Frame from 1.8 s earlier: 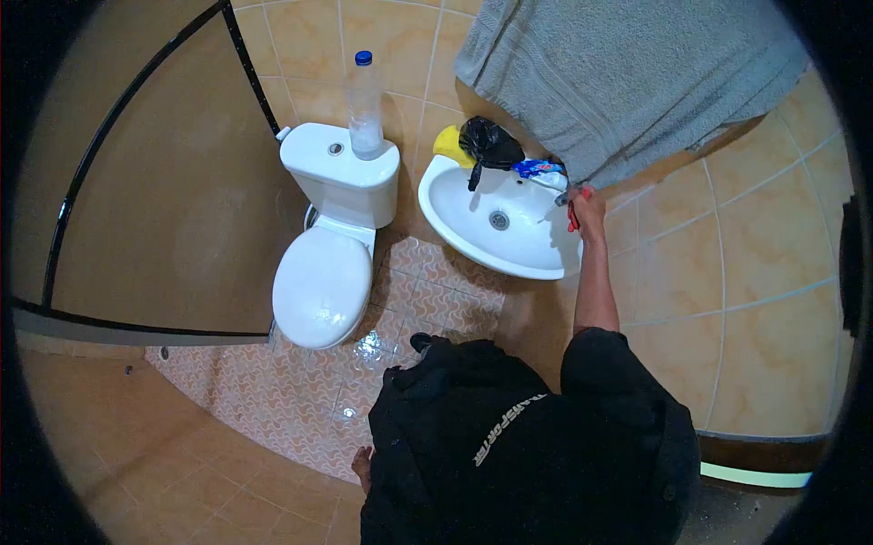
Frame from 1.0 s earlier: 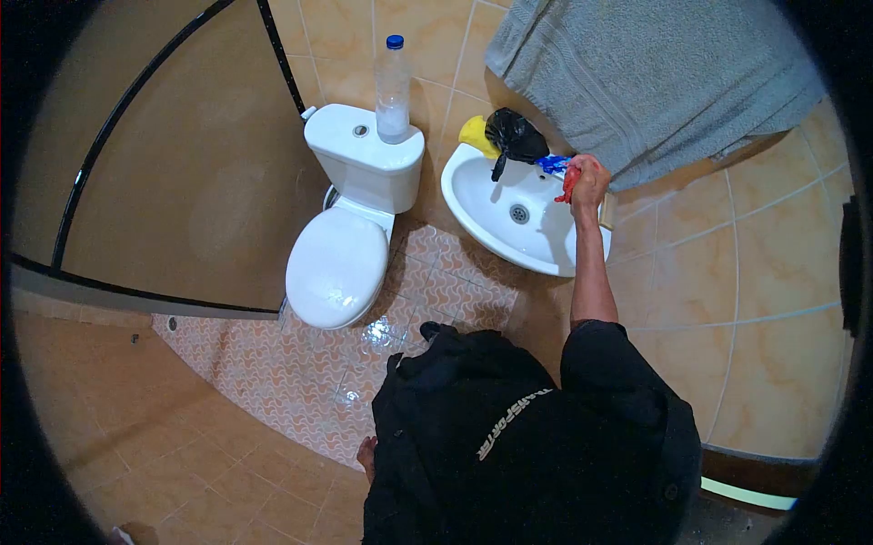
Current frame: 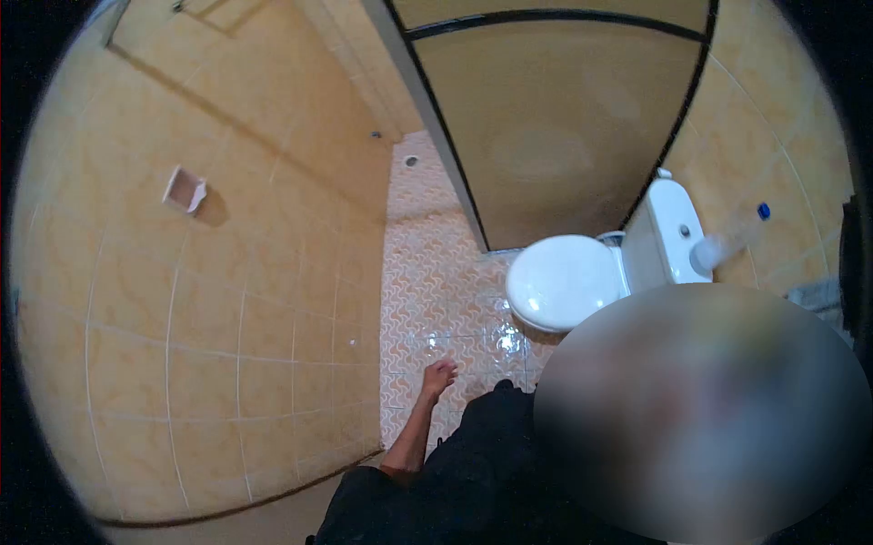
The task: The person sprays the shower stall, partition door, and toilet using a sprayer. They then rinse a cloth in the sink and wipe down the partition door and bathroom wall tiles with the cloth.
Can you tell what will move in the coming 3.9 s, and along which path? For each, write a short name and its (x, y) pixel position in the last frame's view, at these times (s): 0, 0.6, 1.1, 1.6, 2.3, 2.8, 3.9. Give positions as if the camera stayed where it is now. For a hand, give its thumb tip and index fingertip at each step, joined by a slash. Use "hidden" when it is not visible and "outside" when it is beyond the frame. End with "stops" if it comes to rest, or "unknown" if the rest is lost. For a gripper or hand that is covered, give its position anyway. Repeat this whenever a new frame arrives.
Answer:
red cloth: hidden hidden hidden (349, 352) (270, 370) (265, 362) (280, 460)
left hand: (454, 364)/(455, 362) (537, 363)/(527, 333) (438, 360)/(427, 345) (338, 365)/(324, 356) (266, 379)/(271, 382) (246, 357)/(250, 359) unknown
right hand: (708, 379)/(705, 374) (546, 365)/(544, 337) (460, 356)/(459, 345) (335, 327)/(344, 319) (279, 365)/(275, 358) (276, 329)/(285, 332) (254, 454)/(271, 471)

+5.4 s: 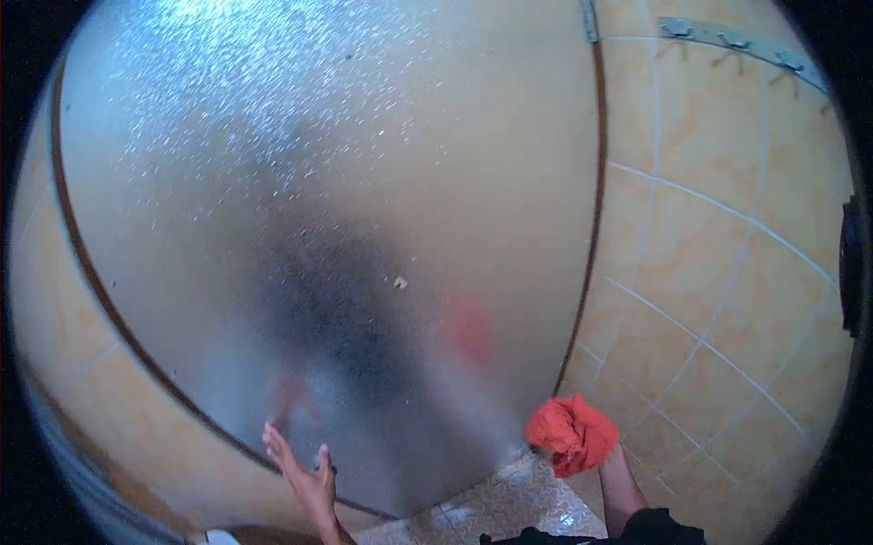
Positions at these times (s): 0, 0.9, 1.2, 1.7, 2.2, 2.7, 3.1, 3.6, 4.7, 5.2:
red cloth: (572, 433) outside outside (101, 119) (133, 311) (130, 333) (220, 402) (298, 455) (508, 455) (591, 227)
gray metal bathroom door: (341, 245) (304, 150) (284, 183) (281, 255) (312, 295) (301, 346) (275, 371) (284, 391) (328, 352) (418, 317)
left hand: (325, 451)/(273, 426) (331, 447)/(269, 424) (325, 449)/(267, 424) (310, 458)/(263, 430) (308, 464)/(260, 435) (314, 467)/(265, 436) (277, 469)/(245, 446) (233, 454)/(212, 428) (287, 436)/(225, 422) (294, 419)/(236, 414)
right hand: (589, 410)/(567, 425) outside outside (86, 148)/(94, 125) (130, 351)/(118, 314) (130, 304)/(125, 288) (236, 418)/(218, 404) (308, 470)/(292, 457) (507, 443)/(512, 436) (600, 209)/(613, 191)

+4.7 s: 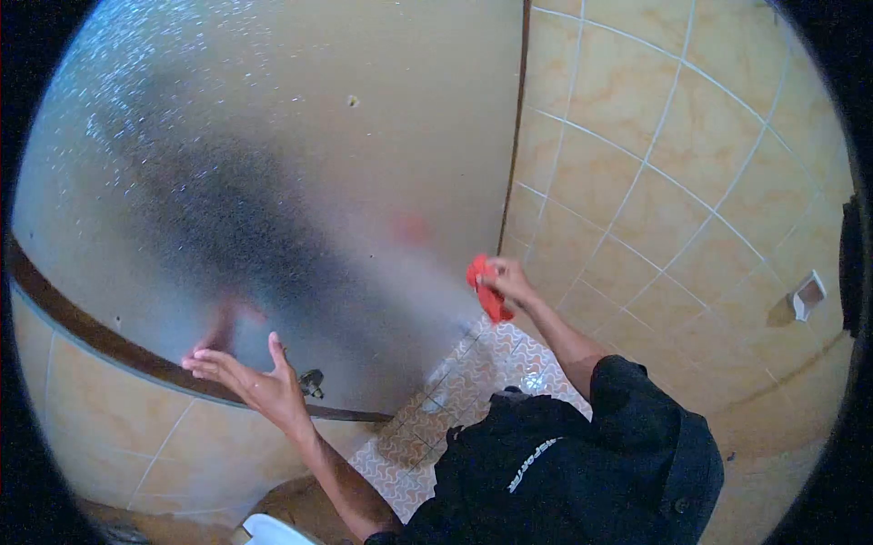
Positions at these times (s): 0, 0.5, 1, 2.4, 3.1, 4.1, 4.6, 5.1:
red cloth: (487, 289) (521, 51) (513, 198) (544, 186) (34, 330) (117, 451) (138, 470) hidden
gray metal bathroom door: (293, 191) (370, 148) (390, 127) (288, 118) (251, 126) (262, 282) (221, 217) (186, 167)
left hand: (269, 335)/(196, 351) (267, 316)/(203, 340) (277, 304)/(217, 326) (278, 299)/(221, 332) (283, 363)/(212, 359) (274, 387)/(212, 368) (261, 377)/(215, 366) (274, 395)/(209, 379)
right hand: (483, 276)/(484, 268) (530, 34)/(538, 22) (522, 183)/(519, 180) (551, 177)/(538, 167) unknown

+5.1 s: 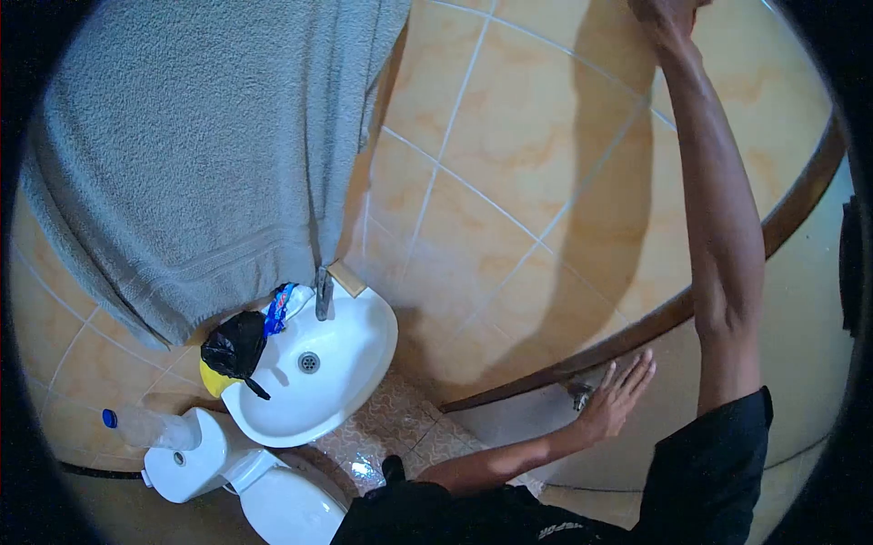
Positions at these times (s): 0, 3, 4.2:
gray metal bathroom door: (777, 341) (818, 330) (775, 363)

